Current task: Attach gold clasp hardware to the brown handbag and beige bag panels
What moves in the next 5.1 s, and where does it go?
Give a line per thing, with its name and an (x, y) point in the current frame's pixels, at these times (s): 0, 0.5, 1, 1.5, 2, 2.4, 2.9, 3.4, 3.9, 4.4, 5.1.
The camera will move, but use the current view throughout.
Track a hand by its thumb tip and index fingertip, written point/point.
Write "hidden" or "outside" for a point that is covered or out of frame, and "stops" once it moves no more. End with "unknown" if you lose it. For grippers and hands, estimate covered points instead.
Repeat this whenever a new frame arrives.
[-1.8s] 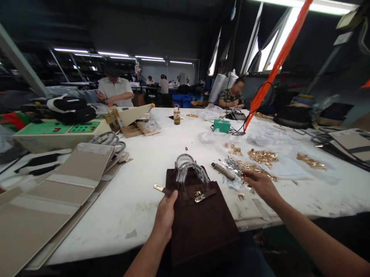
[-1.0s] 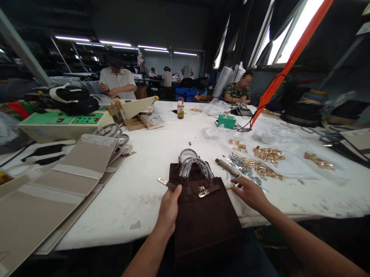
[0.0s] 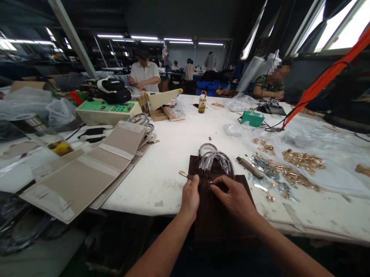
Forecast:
small gold clasp fitting: (211, 183) (204, 183) (204, 184) (204, 183) hidden hidden hidden (204, 181) (205, 176) (205, 176) hidden
small gold clasp fitting: hidden hidden hidden hidden hidden hidden hidden hidden (222, 182) (235, 181) (251, 180)
left hand: (198, 174)/(202, 178) (198, 176)/(202, 186) (198, 177)/(202, 187) (198, 177)/(202, 187) (198, 178)/(201, 189) (198, 178)/(202, 188) (199, 179)/(204, 187) (198, 178)/(203, 186) (197, 172)/(198, 176) (195, 173)/(184, 162) (222, 183)/(221, 183)
right hand: (214, 185)/(214, 187) (206, 186)/(207, 188) (205, 187)/(207, 189) (205, 185)/(207, 184) (202, 186)/(205, 191) (203, 184)/(205, 189) (205, 182)/(206, 187) (205, 183)/(207, 189) (226, 183)/(223, 188) (247, 183)/(247, 184) (252, 184)/(249, 177)

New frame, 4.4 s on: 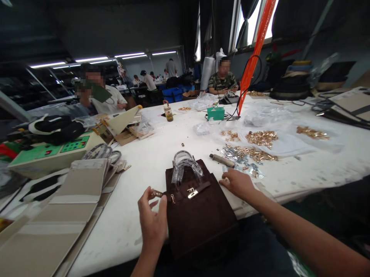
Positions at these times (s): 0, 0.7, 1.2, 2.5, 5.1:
brown handbag panel with wrapped handle: (200, 213) (201, 213) (197, 216) (201, 212) outside
small gold clasp fitting: (205, 187) (220, 179) hidden (211, 184) hidden
left hand: (164, 195)/(151, 188) (196, 193)/(195, 193) (207, 184)/(207, 185) (201, 180)/(195, 177) outside
right hand: (222, 180)/(223, 180) (222, 183)/(218, 176) (201, 196)/(196, 191) (212, 186)/(210, 184) (194, 192)/(191, 191)

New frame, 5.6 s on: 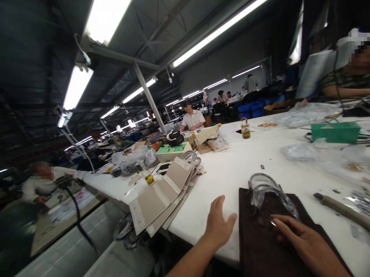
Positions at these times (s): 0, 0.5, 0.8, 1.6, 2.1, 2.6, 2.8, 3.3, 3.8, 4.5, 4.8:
brown handbag panel with wrapped handle: (283, 240) (282, 244) (286, 249) (285, 256) (278, 245) (278, 246) (281, 248) (285, 247) (288, 249) (293, 262) (296, 265)
small gold clasp fitting: (273, 223) (346, 245) outside (280, 240) (280, 212) (289, 211) (290, 211) (291, 212) (281, 215) stops
left hand: (232, 215)/(223, 196) (249, 217)/(241, 203) (249, 218)/(241, 203) (277, 218)/(278, 221) (270, 203)/(269, 195) (252, 206)/(245, 189) (251, 205)/(237, 187) (261, 210)/(272, 216) (257, 209)/(268, 213) (257, 212)/(268, 217) (257, 214)/(268, 218)
right hand: (272, 218)/(269, 218) (339, 254)/(328, 249) outside (284, 243)/(289, 248) (278, 212)/(277, 212) (288, 210)/(290, 210) (288, 210)/(290, 210) (293, 212)/(293, 210) (285, 213)/(284, 212) (286, 224)/(278, 223) (290, 229)/(281, 224)

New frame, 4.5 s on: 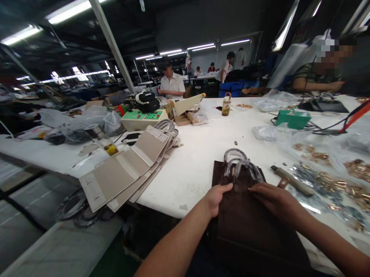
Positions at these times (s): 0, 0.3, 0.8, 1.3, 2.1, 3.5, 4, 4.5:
brown handbag panel with wrapped handle: (254, 223) (256, 225) (253, 218) (256, 218) (257, 220) (251, 216) (259, 218) (261, 220)
left hand: (232, 186)/(241, 190) (232, 188)/(241, 191) (234, 186)/(243, 191) (236, 185)/(244, 189) (238, 187)/(245, 189) (244, 192)/(240, 184) (242, 188)/(236, 184) (232, 184)/(229, 179)
right hand: (256, 195)/(249, 194) (257, 199)/(250, 195) (258, 197)/(250, 190) (258, 194)/(251, 191) (254, 196)/(251, 195) (258, 196)/(251, 186) (356, 215)/(353, 210) (358, 213)/(356, 214)

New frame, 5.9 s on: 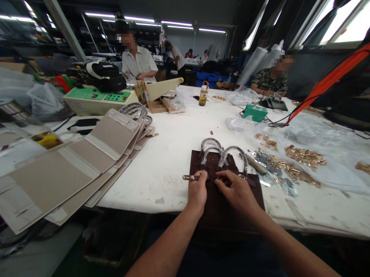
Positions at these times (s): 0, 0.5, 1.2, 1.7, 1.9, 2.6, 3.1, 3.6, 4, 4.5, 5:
brown handbag panel with wrapped handle: (228, 200) (227, 200) (227, 199) (226, 198) (230, 196) (239, 195) (232, 197) (232, 198) (229, 199) stops
small gold clasp fitting: hidden hidden hidden hidden hidden hidden (279, 183) (263, 179) (250, 175) (250, 178) (248, 179)
left hand: (205, 172)/(208, 175) (205, 173)/(208, 176) (205, 173)/(209, 175) (206, 172)/(206, 173) (207, 171)/(205, 170) (219, 168)/(215, 157) (236, 179)/(234, 176) (258, 175)/(257, 169) (239, 176)/(237, 170) (240, 175)/(236, 165) (238, 170)/(236, 164)
right hand: (217, 180)/(215, 176) (216, 179)/(214, 176) (213, 176)/(215, 174) (213, 173)/(216, 181) (216, 173)/(217, 178) (278, 174)/(277, 176) (282, 183)/(283, 186) (241, 185)/(236, 179) (252, 176)/(249, 174) (251, 182)/(248, 180) (249, 182)/(244, 178)

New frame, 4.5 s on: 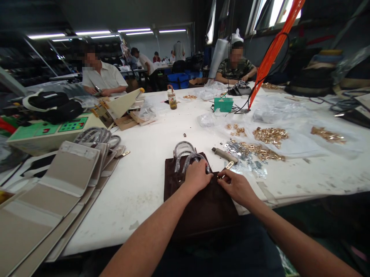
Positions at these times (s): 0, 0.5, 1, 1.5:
brown handbag panel with wrapped handle: (202, 204) (203, 202) (204, 207) (204, 212)
left hand: (212, 175)/(207, 166) (209, 171)/(206, 165) (209, 169)/(207, 170) (210, 171)/(212, 171)

